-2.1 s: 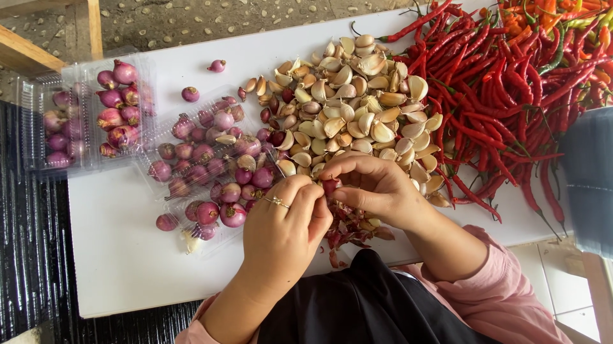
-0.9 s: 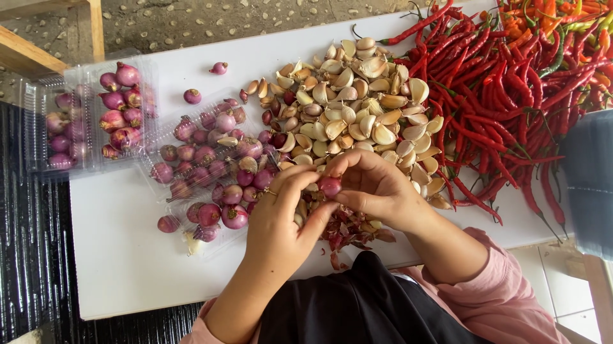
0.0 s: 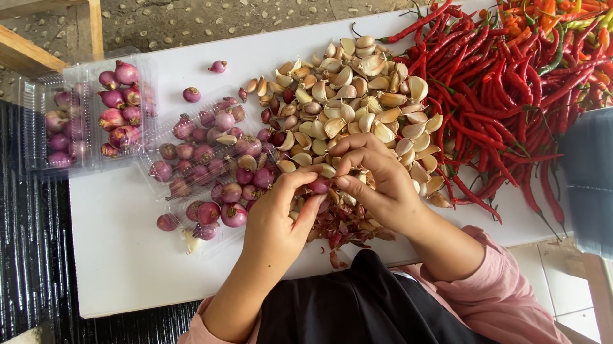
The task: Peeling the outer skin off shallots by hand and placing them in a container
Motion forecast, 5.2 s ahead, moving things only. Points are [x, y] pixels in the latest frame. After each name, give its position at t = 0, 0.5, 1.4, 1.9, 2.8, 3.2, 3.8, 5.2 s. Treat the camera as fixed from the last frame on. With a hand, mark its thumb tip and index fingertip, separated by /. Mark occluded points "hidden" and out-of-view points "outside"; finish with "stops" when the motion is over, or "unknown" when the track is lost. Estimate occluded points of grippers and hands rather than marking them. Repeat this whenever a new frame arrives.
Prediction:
left hand: [325, 194]/[319, 176] [324, 192]/[305, 174] [325, 194]/[318, 179] [323, 206]/[313, 181] [321, 202]/[319, 176] [325, 199]/[321, 178] [322, 199]/[314, 178] [313, 204]/[307, 185]
right hand: [337, 178]/[337, 175] [361, 171]/[362, 167] [332, 180]/[336, 179] [341, 187]/[340, 189] [334, 185]/[336, 179] [334, 187]/[338, 185] [329, 188]/[335, 188] [342, 193]/[339, 187]

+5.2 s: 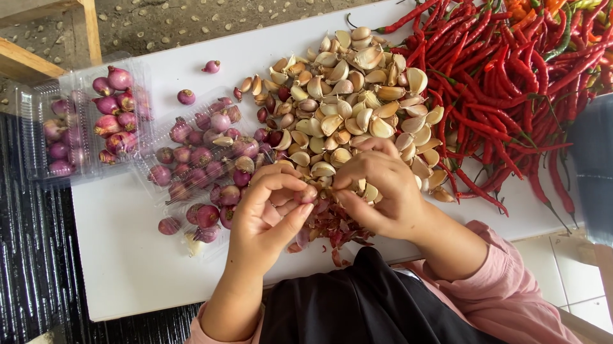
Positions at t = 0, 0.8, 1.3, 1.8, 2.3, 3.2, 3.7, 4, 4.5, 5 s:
small purple shallot: [306, 194] [321, 193] [326, 192] [325, 191] [325, 192] [323, 183] [320, 187] [315, 185] [311, 188] [320, 195]
left hand: [309, 207]/[303, 187] [307, 195]/[306, 187] [322, 209]/[312, 194] [318, 203]/[311, 193] [310, 200]/[310, 193] [316, 197]/[311, 192] [307, 195]/[303, 184] [317, 197]/[307, 176] [315, 201]/[302, 168] [324, 210]/[318, 179]
right hand: [337, 195]/[335, 189] [330, 201]/[322, 182] [340, 198]/[322, 175] [335, 199]/[323, 176] [335, 198]/[325, 176] [331, 192]/[322, 170] [331, 195]/[322, 172] [333, 190]/[320, 172] [322, 186]/[321, 182] [328, 177]/[328, 176]

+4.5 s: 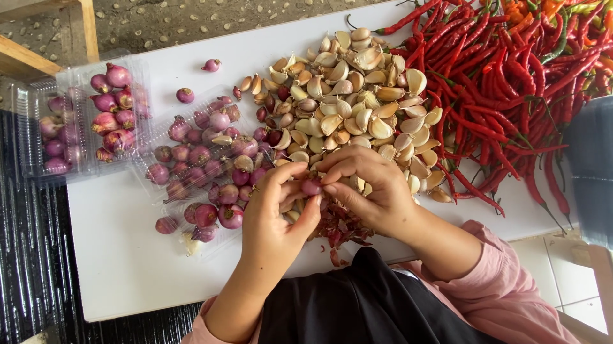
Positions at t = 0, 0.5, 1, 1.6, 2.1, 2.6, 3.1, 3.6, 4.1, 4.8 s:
small purple shallot: [311, 186] [320, 193] [321, 201] [321, 192] [294, 183] [307, 198] [311, 205] [306, 201] [310, 200] [311, 201]
left hand: [315, 199]/[303, 167] [324, 209]/[318, 177] [318, 210]/[315, 179] [329, 196]/[327, 186] [296, 200]/[296, 167] [315, 216]/[305, 181] [324, 223]/[300, 194] [321, 218]/[293, 194] [314, 217]/[305, 188] [318, 217]/[307, 190]
right hand: [322, 185]/[321, 181] [328, 176]/[328, 174] [347, 172]/[325, 169] [332, 177]/[330, 182] [345, 187]/[334, 193] [333, 203]/[329, 183] [326, 206]/[317, 193] [322, 203]/[321, 195] [331, 192]/[334, 191] [329, 205]/[325, 192]

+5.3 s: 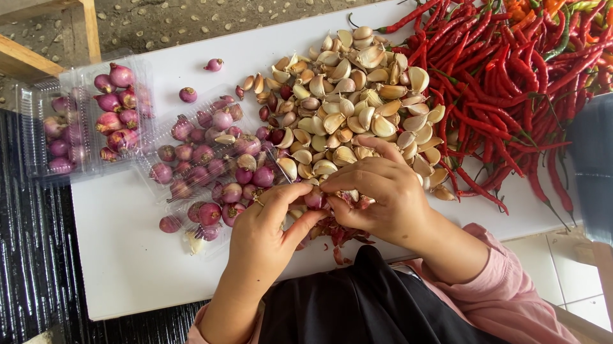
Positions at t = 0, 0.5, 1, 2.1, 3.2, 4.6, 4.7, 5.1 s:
small purple shallot: [313, 198] [312, 197] [312, 197] [315, 198] [312, 192] [300, 191] [298, 189] [313, 196]
left hand: [322, 214]/[309, 186] [320, 212]/[308, 185] [312, 208]/[311, 187] [315, 207]/[310, 191] [309, 204]/[306, 184] [306, 201]/[303, 186] [306, 196]/[306, 185] [312, 200]/[313, 185]
right hand: [328, 194]/[326, 188] [328, 190]/[329, 188] [335, 181]/[334, 181] [325, 189]/[328, 186] [323, 196]/[329, 190] [331, 198]/[329, 188] [338, 200]/[328, 189] [324, 209]/[326, 188]

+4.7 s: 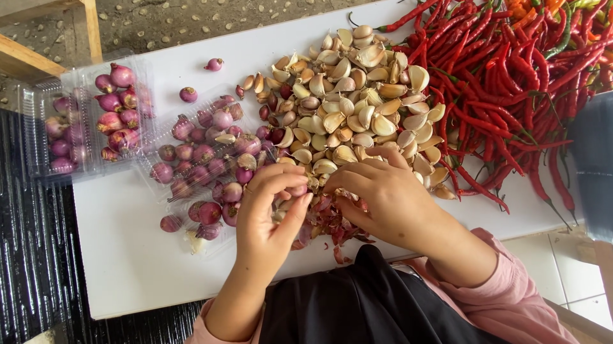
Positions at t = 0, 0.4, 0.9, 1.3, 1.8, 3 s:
small purple shallot: [298, 188] [312, 195] [315, 198] [315, 198] [316, 201] [294, 204]
left hand: [305, 195]/[306, 184] [312, 199]/[312, 184] [318, 202]/[319, 186] [317, 202]/[316, 187] [320, 200]/[318, 191] [301, 215]/[291, 192]
right hand: [338, 199]/[328, 188] [323, 208]/[325, 187] [326, 199]/[329, 189] [331, 196]/[329, 190] [331, 188]/[330, 187] [308, 217]/[304, 195]

